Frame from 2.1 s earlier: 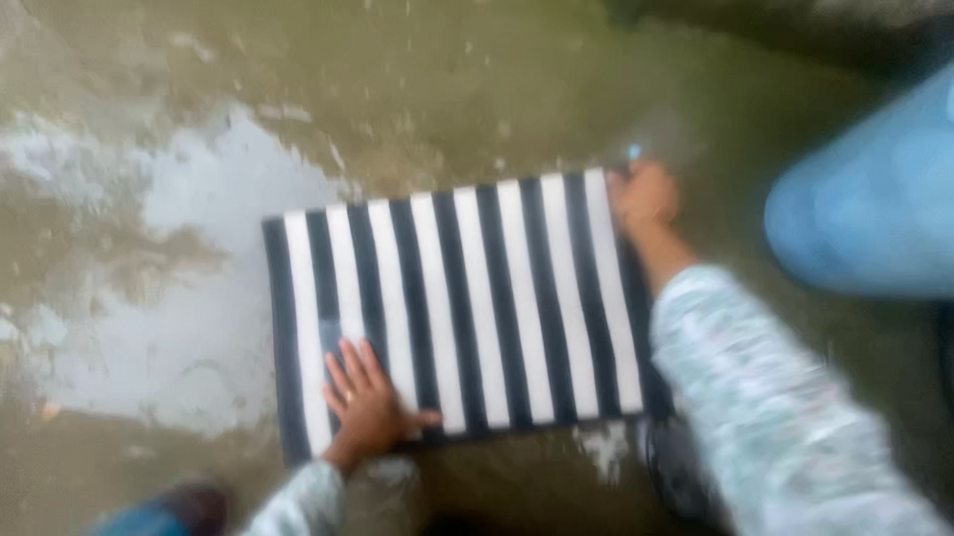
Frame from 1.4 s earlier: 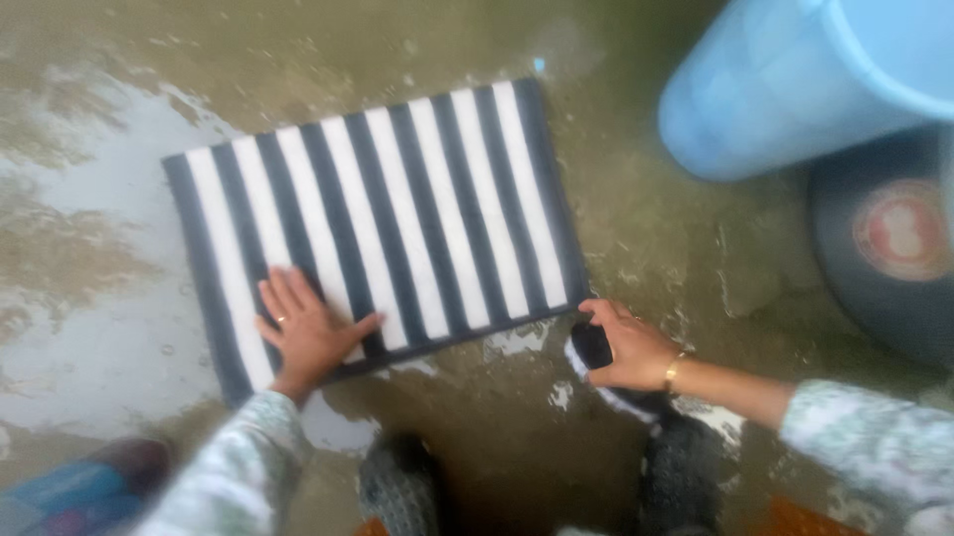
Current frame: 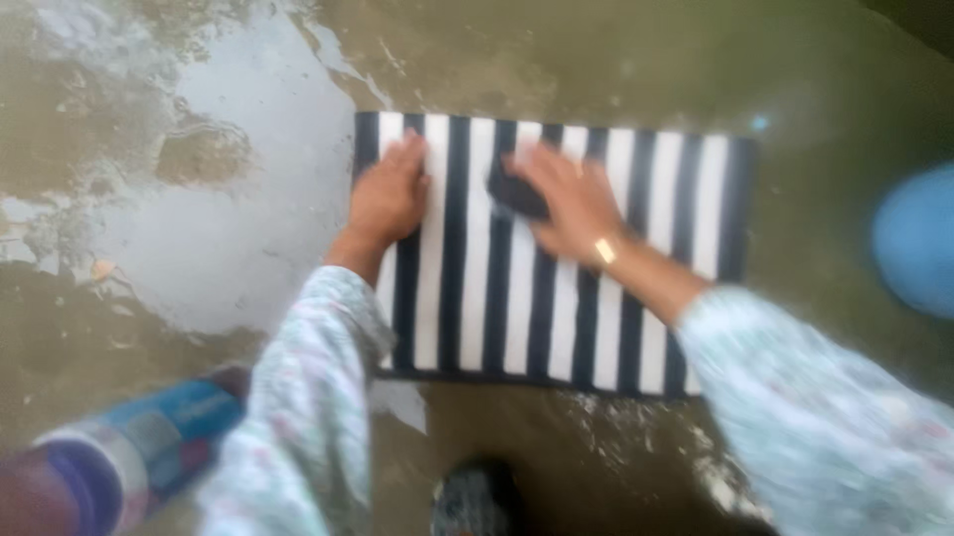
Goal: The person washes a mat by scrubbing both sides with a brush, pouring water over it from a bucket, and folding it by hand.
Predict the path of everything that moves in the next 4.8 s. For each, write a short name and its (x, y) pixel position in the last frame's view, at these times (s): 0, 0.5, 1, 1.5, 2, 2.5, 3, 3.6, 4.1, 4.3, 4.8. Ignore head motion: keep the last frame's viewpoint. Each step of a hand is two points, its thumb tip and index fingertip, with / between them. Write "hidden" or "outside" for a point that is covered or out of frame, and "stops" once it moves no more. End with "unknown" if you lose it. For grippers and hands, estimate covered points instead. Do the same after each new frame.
black oval scrub brush: (528, 195) (517, 300) (461, 222) (389, 268) (500, 222) (458, 342) (426, 410) (659, 477) stops
light blue plastic bucket: (920, 241) (920, 241) (920, 241) (920, 241) (920, 241) (920, 241) (920, 241) (920, 241) outside hidden outside
left hand: (420, 179)/(418, 138) (415, 168)/(420, 132) (317, 257)/(323, 251) (309, 342)/(312, 329) (346, 330)/(327, 327) (354, 331)/(342, 333) (339, 335)/(325, 320) (577, 398)/(588, 355) outside outside (852, 386)/(856, 339)
right hand: (541, 225)/(510, 172) (535, 321)/(489, 280) (460, 256)/(445, 192) (411, 295)/(373, 246) (494, 267)/(486, 203) (470, 371)/(431, 326) (456, 415)/(403, 381) outside outside unknown

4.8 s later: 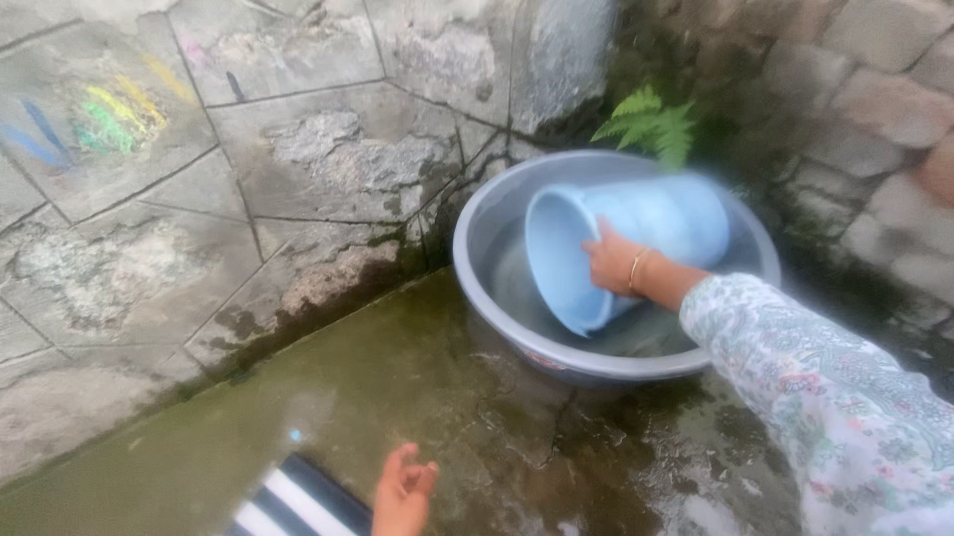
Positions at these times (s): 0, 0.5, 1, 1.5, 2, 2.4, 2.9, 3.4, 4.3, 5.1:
light blue plastic bucket: (623, 250) (621, 254) (550, 179) (402, 366) (411, 483) (387, 456) (356, 496) (348, 480) (413, 263) (421, 331)
left hand: (431, 469)/(413, 448) (442, 472)/(424, 450) (429, 470)/(408, 450) (366, 526)/(350, 514) outside/(330, 513) (359, 525)/(330, 496) outside outside outside outside
right hand: (609, 280)/(612, 276) (609, 312)/(602, 281) (559, 211)/(589, 164) (376, 395)/(371, 339) outside/(334, 484) outside/(294, 486) outside outside (406, 321)/(413, 317) (365, 441)/(351, 398)

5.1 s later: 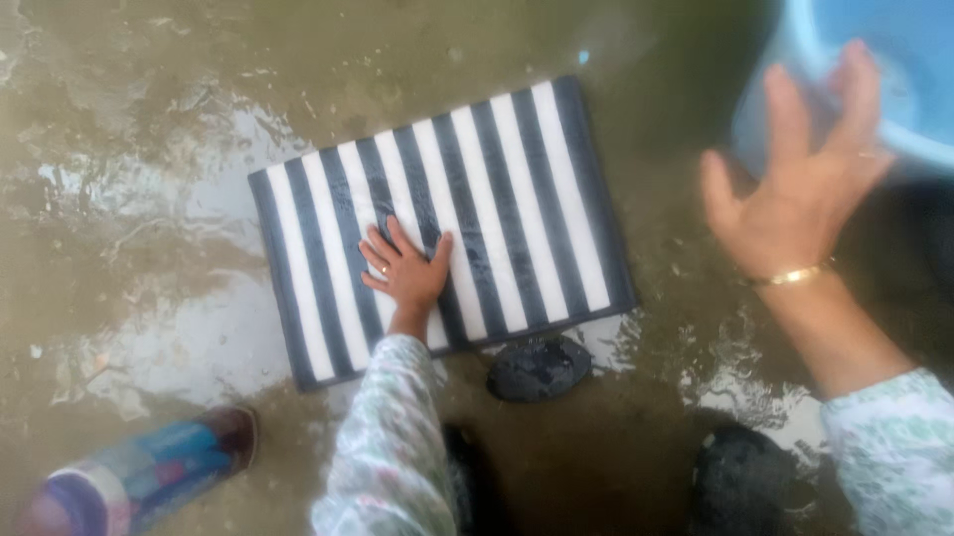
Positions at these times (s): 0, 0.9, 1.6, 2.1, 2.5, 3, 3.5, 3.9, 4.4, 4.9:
black oval scrub brush: (538, 368) (507, 218) (548, 297) (438, 185) (388, 166) (484, 324) (447, 227) (451, 218) (459, 204) (251, 226)
left hand: (448, 240)/(386, 222) (467, 233)/(391, 201) (463, 222)/(393, 189) (371, 248)/(320, 217) (378, 252)/(326, 221) (368, 266)/(331, 231) (437, 259)/(420, 246) (489, 233)/(429, 187) (479, 228)/(468, 171) (293, 231)/(247, 192)
right hand: (721, 171)/(780, 99) (515, 245)/(489, 193) (572, 307)/(513, 290) (451, 204)/(417, 170) (411, 186)/(366, 154) (507, 335)/(446, 317) (456, 215)/(473, 192) (539, 237)/(543, 195) (524, 244)/(527, 202) (530, 244)/(536, 201)

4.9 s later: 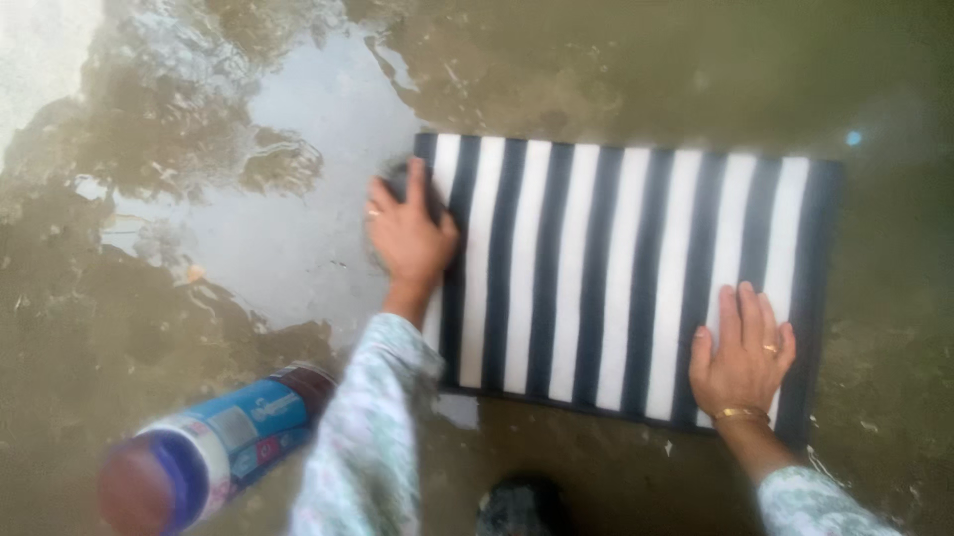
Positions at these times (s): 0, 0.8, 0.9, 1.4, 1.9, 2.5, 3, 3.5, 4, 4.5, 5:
black oval scrub brush: (408, 198) (518, 131) (470, 120) (658, 350) (435, 305) (629, 358) (449, 348) (462, 302) (567, 301) (577, 297) (698, 193)
left hand: (444, 215)/(417, 158) (549, 151)/(534, 87) (498, 139)/(476, 77) (686, 380)/(686, 313) (460, 323)/(443, 267) (647, 398)/(662, 332) (476, 370)/(458, 312) (493, 317)/(457, 266) (492, 311)/(471, 268) (492, 303)/(473, 258) (614, 215)/(623, 167)
right hand: (703, 332)/(730, 288) (714, 329)/(744, 287) (716, 332)/(745, 290) (695, 339)/(719, 293) (707, 353)/(734, 317) (714, 347)/(747, 310) (716, 345)/(743, 307) (674, 340)/(701, 301) (563, 300)/(586, 287) (567, 306)/(596, 274) (674, 224)/(717, 171)

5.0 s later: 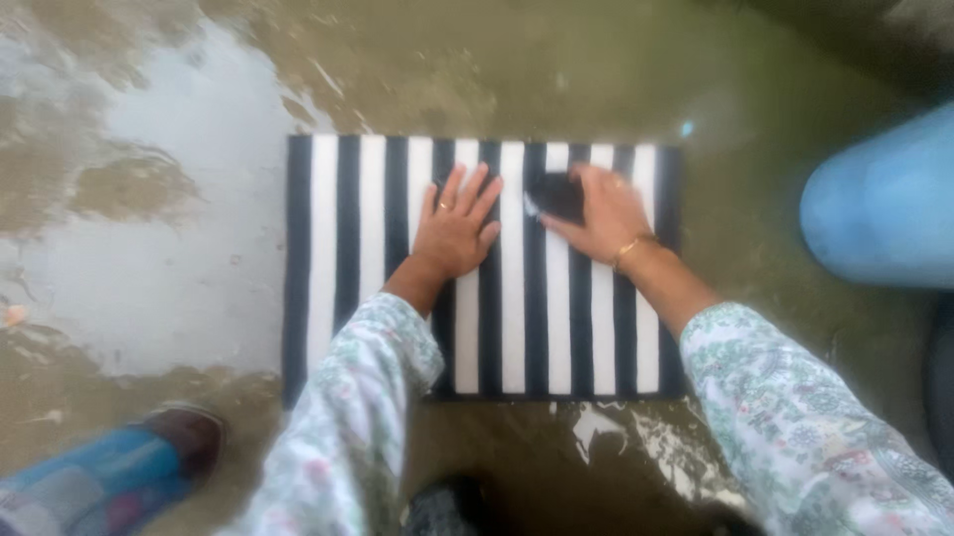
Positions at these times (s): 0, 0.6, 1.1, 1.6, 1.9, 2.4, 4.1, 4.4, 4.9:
black oval scrub brush: (562, 198) (589, 407) (631, 162) (619, 465) (509, 313) (409, 124) (424, 254) (472, 188) (489, 401)
left hand: (496, 224)/(498, 179) (501, 258)/(494, 203) (506, 308)/(485, 229) (477, 301)/(461, 243) (407, 316)/(369, 275) (407, 325)/(373, 280) (333, 294)/(312, 267) (389, 305)/(339, 266) (394, 299)/(346, 262)
right hand: (547, 228)/(574, 178) (603, 429)/(563, 368) (621, 206)/(629, 141) (641, 468)/(591, 421) (533, 348)/(497, 296) (430, 160)/(397, 116) (450, 282)/(414, 241) (492, 229)/(463, 172) (526, 406)/(463, 388)

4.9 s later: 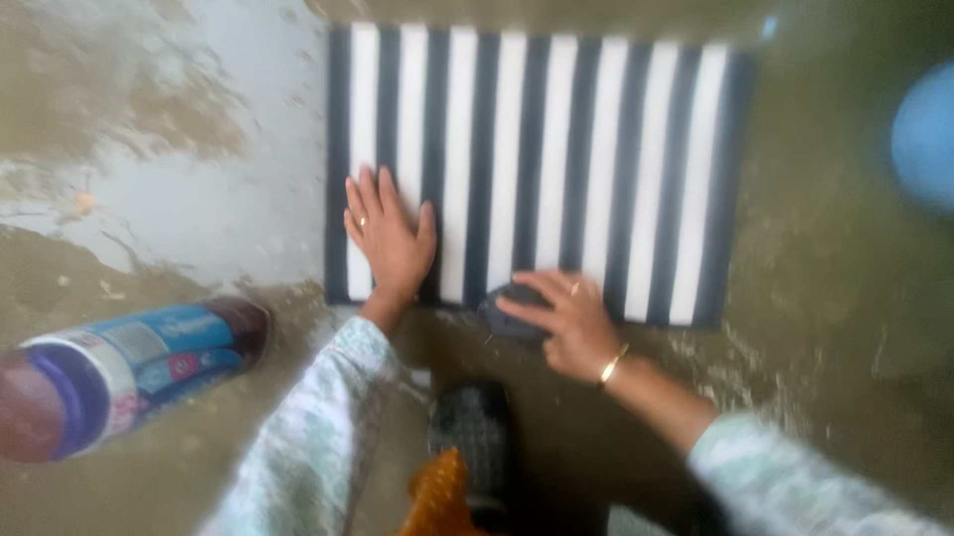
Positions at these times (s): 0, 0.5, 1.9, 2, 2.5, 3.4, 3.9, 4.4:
black oval scrub brush: (522, 311) (657, 85) (690, 281) (688, 327) (839, 319) outside stops
left hand: (431, 208)/(384, 166) (499, 260)/(423, 185) (509, 270)/(433, 197) (509, 272)/(436, 196) (508, 268)/(445, 192) outside outside outside
right hand: (559, 322)/(496, 297) (667, 127)/(652, 60) (702, 317)/(677, 263) (702, 355)/(669, 301) (817, 352)/(850, 292) outside outside outside

